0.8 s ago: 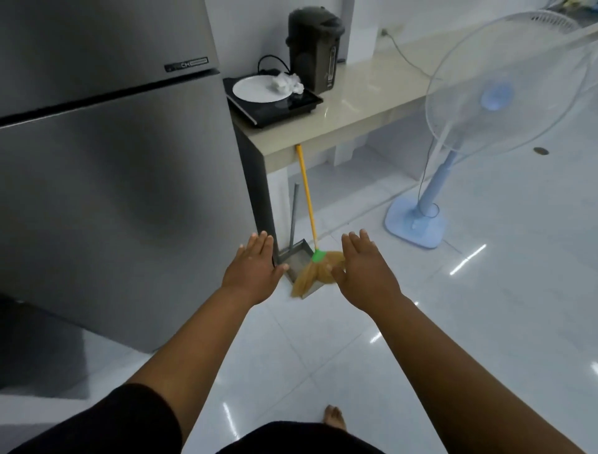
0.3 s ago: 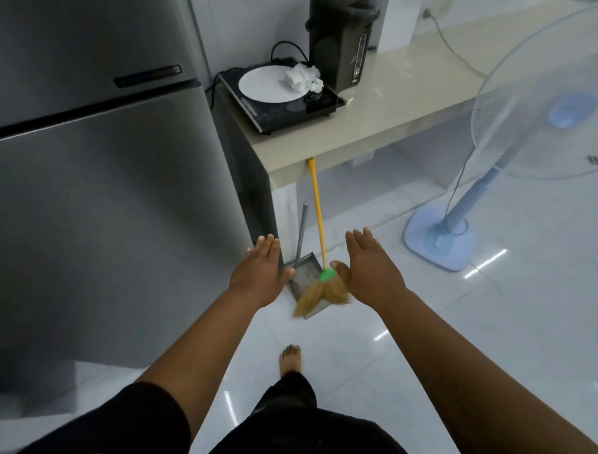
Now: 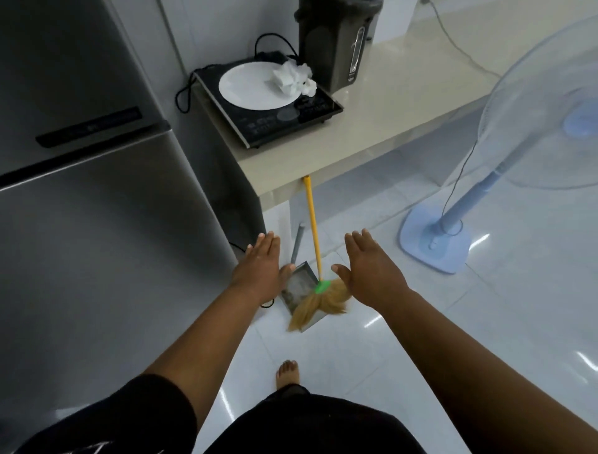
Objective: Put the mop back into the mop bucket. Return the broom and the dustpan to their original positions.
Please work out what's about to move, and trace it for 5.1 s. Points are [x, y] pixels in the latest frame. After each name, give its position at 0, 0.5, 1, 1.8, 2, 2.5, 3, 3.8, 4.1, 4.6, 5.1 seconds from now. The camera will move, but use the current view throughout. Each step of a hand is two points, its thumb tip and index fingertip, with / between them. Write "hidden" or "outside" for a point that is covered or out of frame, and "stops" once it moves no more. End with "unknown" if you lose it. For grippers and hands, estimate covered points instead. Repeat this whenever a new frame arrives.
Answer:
straw broom with yellow handle: [319, 262] [319, 262] [319, 262] [338, 258] [351, 253] [395, 262] [433, 333] outside outside outside outside
gray long-handled dustpan: [300, 285] [300, 285] [300, 285] [314, 283] [323, 279] [354, 276] [385, 317] outside outside outside outside
left hand: [290, 261]/[274, 234] [296, 233]/[281, 219] [305, 222]/[295, 218] [334, 216]/[329, 212] [349, 206]/[344, 203] [408, 202]/[402, 204] [481, 272]/[469, 271] outside outside outside outside
right hand: [334, 264]/[349, 233] [322, 216]/[330, 204] [307, 200]/[309, 195] [352, 194]/[354, 195] [370, 184]/[374, 187] [434, 188]/[436, 195] [515, 278]/[518, 288] outside outside unknown

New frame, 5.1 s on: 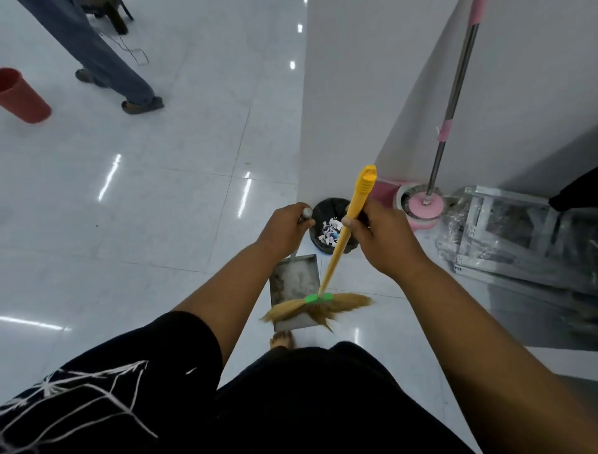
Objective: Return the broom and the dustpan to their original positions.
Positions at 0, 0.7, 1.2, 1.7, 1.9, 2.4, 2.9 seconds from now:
straw broom with yellow handle: [332, 266] [334, 181] [325, 165] [317, 162] [313, 162] [307, 163] [305, 172]
gray long-handled dustpan: [295, 281] [304, 203] [304, 178] [302, 177] [302, 180] [299, 178] [294, 179]
left hand: [309, 219]/[309, 215] [303, 167]/[304, 165] [305, 151]/[306, 152] [306, 154]/[308, 152] [305, 159]/[308, 157] [308, 159]/[307, 156] [306, 158]/[304, 159]
right hand: [347, 218]/[349, 217] [341, 159]/[345, 162] [333, 152]/[336, 155] [327, 151]/[329, 155] [322, 148]/[325, 153] [315, 135]/[318, 138] [315, 137]/[321, 139]

